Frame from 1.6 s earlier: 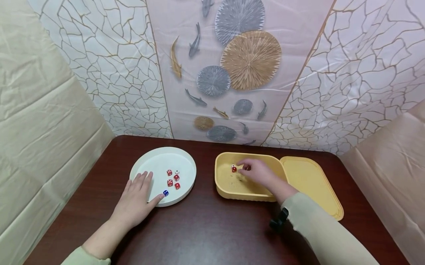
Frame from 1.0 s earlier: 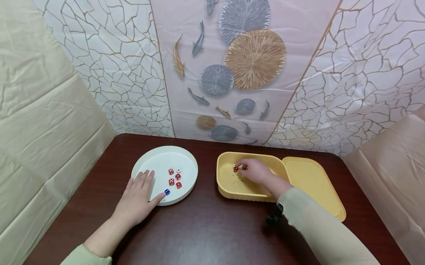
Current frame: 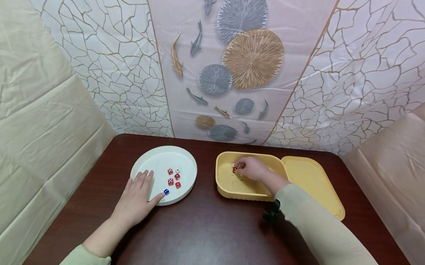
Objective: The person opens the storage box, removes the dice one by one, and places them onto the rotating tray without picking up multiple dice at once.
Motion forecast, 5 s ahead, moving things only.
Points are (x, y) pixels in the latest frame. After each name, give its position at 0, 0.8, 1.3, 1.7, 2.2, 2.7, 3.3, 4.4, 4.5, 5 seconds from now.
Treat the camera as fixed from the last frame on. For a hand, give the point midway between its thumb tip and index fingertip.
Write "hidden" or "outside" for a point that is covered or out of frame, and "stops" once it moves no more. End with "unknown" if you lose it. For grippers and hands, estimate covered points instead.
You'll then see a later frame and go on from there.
red die: (234, 170) (234, 170) (234, 169) (233, 167) (232, 162) (226, 156) (202, 150) (176, 161) (175, 161) (173, 164)
right hand: (240, 170) (239, 171) (238, 170) (237, 167) (236, 162) (230, 157) (206, 150) (181, 162) (180, 162) (178, 164)

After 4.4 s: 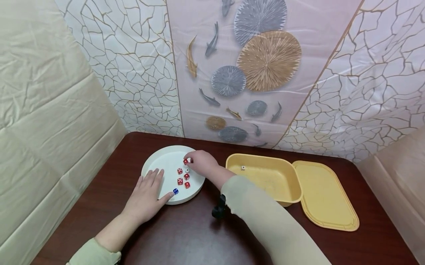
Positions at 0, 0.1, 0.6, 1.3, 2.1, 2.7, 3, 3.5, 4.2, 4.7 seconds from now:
right hand: (191, 162) (190, 162) (187, 164) (186, 160) (213, 153) (256, 163) (257, 164) (250, 168) (247, 169) (246, 170)

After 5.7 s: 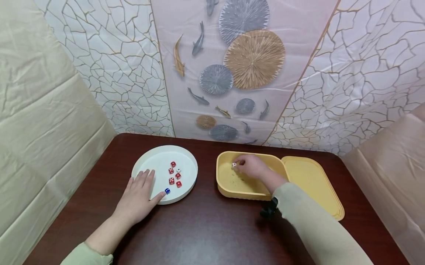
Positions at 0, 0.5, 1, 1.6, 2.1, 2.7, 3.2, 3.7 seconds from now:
white die: (234, 165) (236, 161) (230, 154) (210, 153) (194, 154) (185, 167) (185, 174) hidden
right hand: (238, 165) (239, 161) (232, 155) (214, 154) (197, 155) (189, 167) (190, 173) unknown

